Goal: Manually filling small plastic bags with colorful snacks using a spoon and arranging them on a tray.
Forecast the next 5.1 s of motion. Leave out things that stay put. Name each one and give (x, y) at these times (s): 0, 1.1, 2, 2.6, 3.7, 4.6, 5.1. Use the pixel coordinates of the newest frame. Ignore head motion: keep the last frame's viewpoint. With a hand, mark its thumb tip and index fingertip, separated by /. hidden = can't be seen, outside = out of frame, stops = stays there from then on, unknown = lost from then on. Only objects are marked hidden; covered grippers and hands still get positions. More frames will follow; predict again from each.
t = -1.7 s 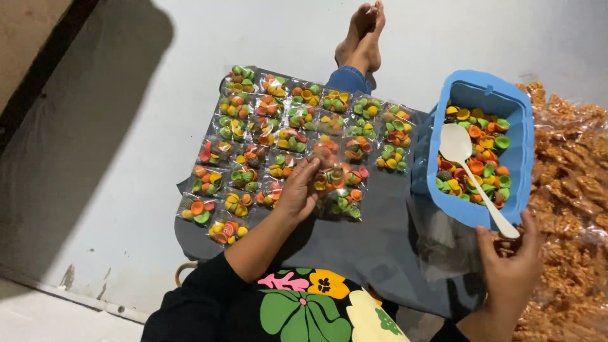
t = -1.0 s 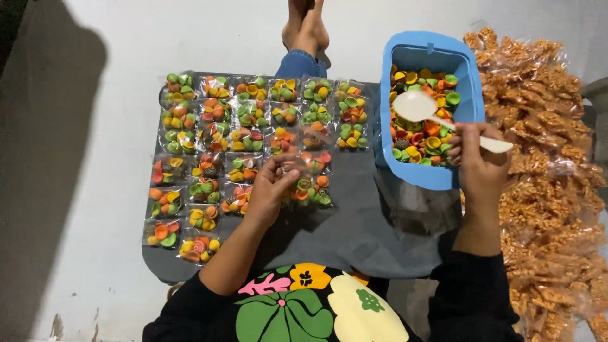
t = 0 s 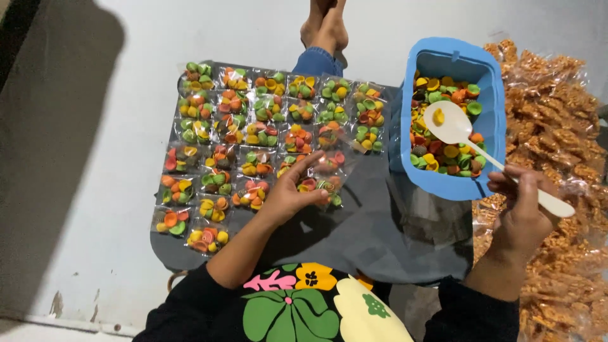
white plastic spoon: (482, 152) (463, 152) (448, 146) stops
small clear snack bag: (328, 169) (302, 156) (315, 171) (320, 181) (324, 186) (319, 173) (329, 179)
left hand: (325, 195)/(323, 153) (308, 176)/(304, 147) (314, 171)/(316, 159) (323, 177)/(324, 169) (310, 179)/(314, 174) (320, 183)/(324, 163) (328, 188)/(323, 164)
right hand: (530, 172)/(511, 169) (483, 188)/(474, 173) (321, 187)/(328, 159) (330, 181)/(331, 175) (336, 193)/(339, 182) (319, 189)/(331, 165) (331, 188)/(338, 168)

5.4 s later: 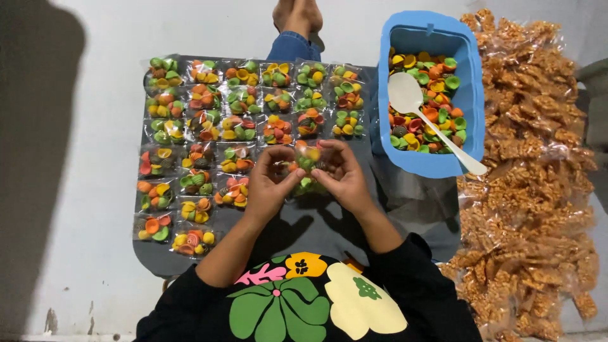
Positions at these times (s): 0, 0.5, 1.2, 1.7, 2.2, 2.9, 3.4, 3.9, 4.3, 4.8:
small clear snack bag: (307, 158) (302, 166) (304, 165) (341, 157) stops
left hand: (306, 169)/(293, 151) (292, 159)/(288, 160) (309, 175)/(290, 142) (278, 160)/(255, 130) (284, 166)/(263, 136) (292, 171)/(290, 153) (310, 180)/(291, 151) (295, 173)/(303, 172) (299, 176)/(305, 177) (312, 183)/(297, 156)
right hand: (311, 171)/(319, 141) (309, 177)/(310, 152) (312, 177)/(319, 142) (349, 164)/(347, 147) (350, 164)/(347, 142) (403, 202)/(412, 216) (359, 196)/(368, 174) (299, 184)/(290, 179) (302, 186)/(291, 183) (306, 187)/(299, 173)

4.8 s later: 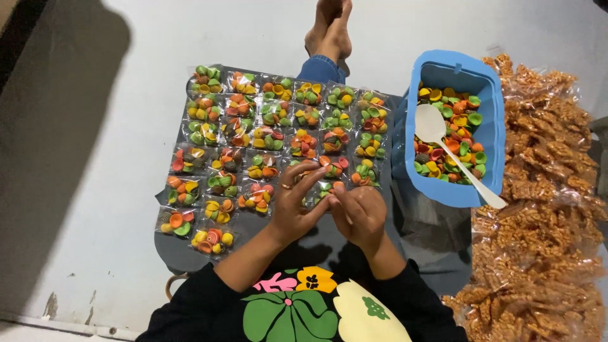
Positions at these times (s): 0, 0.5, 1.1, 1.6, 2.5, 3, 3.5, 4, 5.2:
small clear snack bag: hidden hidden hidden hidden hidden (414, 206) (403, 211) (398, 211) (331, 168)
left hand: (336, 195)/(327, 167) (328, 190)/(328, 177) (331, 197)/(330, 193) (337, 197)/(329, 186) (333, 198)/(323, 180) (348, 208)/(348, 186) (386, 238)/(398, 211) (392, 222)/(386, 190) (320, 169)/(316, 140)
right hand: (332, 197)/(329, 184) (336, 191)/(329, 182) (335, 201)/(336, 188) (343, 193)/(344, 190) (403, 214)/(416, 201) (411, 222)/(428, 211) (402, 214)/(411, 201) (411, 218)/(410, 211) (339, 178)/(356, 160)

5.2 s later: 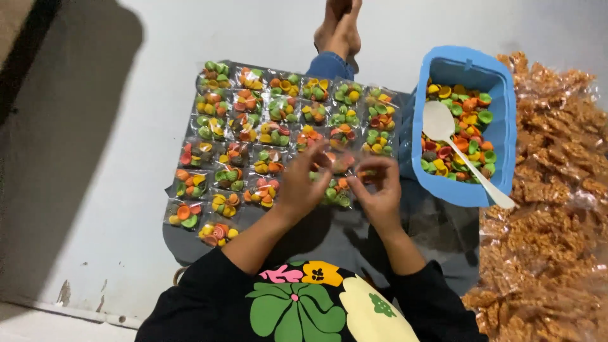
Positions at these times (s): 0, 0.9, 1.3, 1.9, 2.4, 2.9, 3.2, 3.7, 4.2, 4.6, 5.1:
small clear snack bag: (341, 168) (351, 172) (343, 170) (354, 165) (355, 177) (351, 174) (349, 179) (352, 189) (350, 192) (351, 193) (334, 170)
left hand: (329, 169)/(327, 140) (362, 197)/(351, 144) (341, 175)/(335, 146) (346, 174)/(342, 168) (348, 180)/(348, 165) (325, 164)/(338, 157) (349, 200)/(351, 151) (353, 223)/(360, 169) (352, 221)/(362, 172) (347, 201)/(362, 181) (314, 158)/(341, 160)
right hand: (348, 178)/(366, 161) (364, 175)/(369, 157) (351, 179)/(360, 153) (372, 175)/(380, 162) (368, 174)/(364, 173) (361, 186)/(359, 173) (355, 189)/(358, 162) (355, 198)/(350, 192) (360, 210)/(351, 192) (368, 213)/(355, 199) (472, 185)/(479, 172)

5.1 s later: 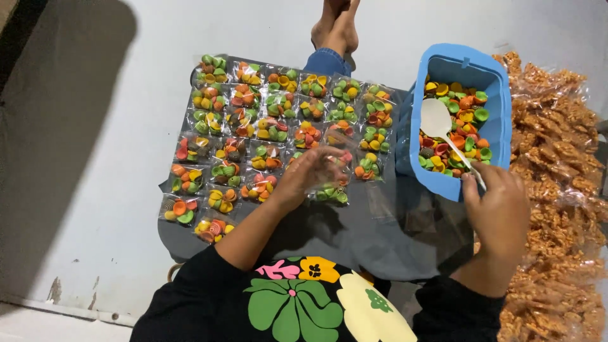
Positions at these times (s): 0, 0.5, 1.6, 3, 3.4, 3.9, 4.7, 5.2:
white plastic spoon: (454, 146) (459, 138) (470, 134) (497, 153) (500, 158) (454, 171) (490, 157) (485, 143)
small clear snack bag: (332, 163) (333, 164) (342, 164) (341, 171) (341, 172) (341, 172) (327, 166) (340, 169)
left hand: (312, 151)/(339, 153) (314, 150)/(341, 152) (324, 156)/(350, 159) (329, 157)/(353, 163) (324, 155)/(350, 162) (330, 161)/(353, 161) (294, 147)/(339, 144) (338, 178)/(345, 152)
right hand: (469, 177)/(475, 165) (483, 173)/(484, 156) (501, 152)/(502, 135) (575, 177)/(561, 161) (577, 188)/(560, 168) (546, 196)/(529, 177) (541, 206)/(548, 186) (493, 167)/(499, 149)

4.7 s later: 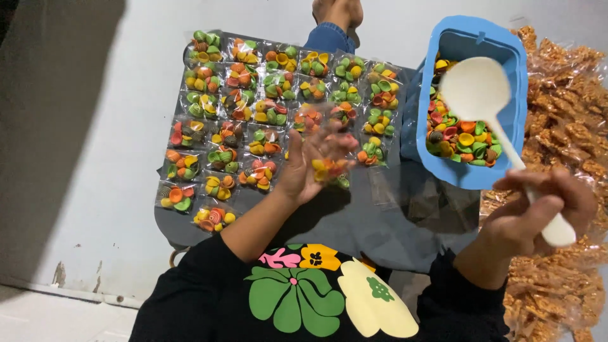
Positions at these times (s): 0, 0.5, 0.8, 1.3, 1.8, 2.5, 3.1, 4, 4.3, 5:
white plastic spoon: (502, 138) (497, 122) (487, 122) (474, 123) (471, 122) (500, 129) (477, 147) (496, 133) (475, 115) (471, 119)
small clear snack bag: (326, 150) (340, 153) (343, 150) (353, 149) (353, 150) (351, 150) (349, 154) (340, 145) (338, 141) (334, 147)
left hand: (289, 131)/(338, 126) (337, 162)/(345, 134) (344, 174)/(349, 132) (345, 173)/(355, 137) (346, 169)/(353, 136) (345, 169)/(351, 140) (346, 172)/(350, 146) (339, 161)/(341, 138) (336, 152)/(334, 128) (335, 152)/(333, 136)
right hand: (556, 190)/(565, 170) (505, 148)/(512, 128) (488, 145)/(492, 126) (513, 146)/(511, 126) (507, 142)/(501, 127) (575, 157)/(555, 135) (572, 178)/(555, 156) (523, 155)/(519, 140) (496, 146)/(487, 127) (515, 142)/(502, 128)

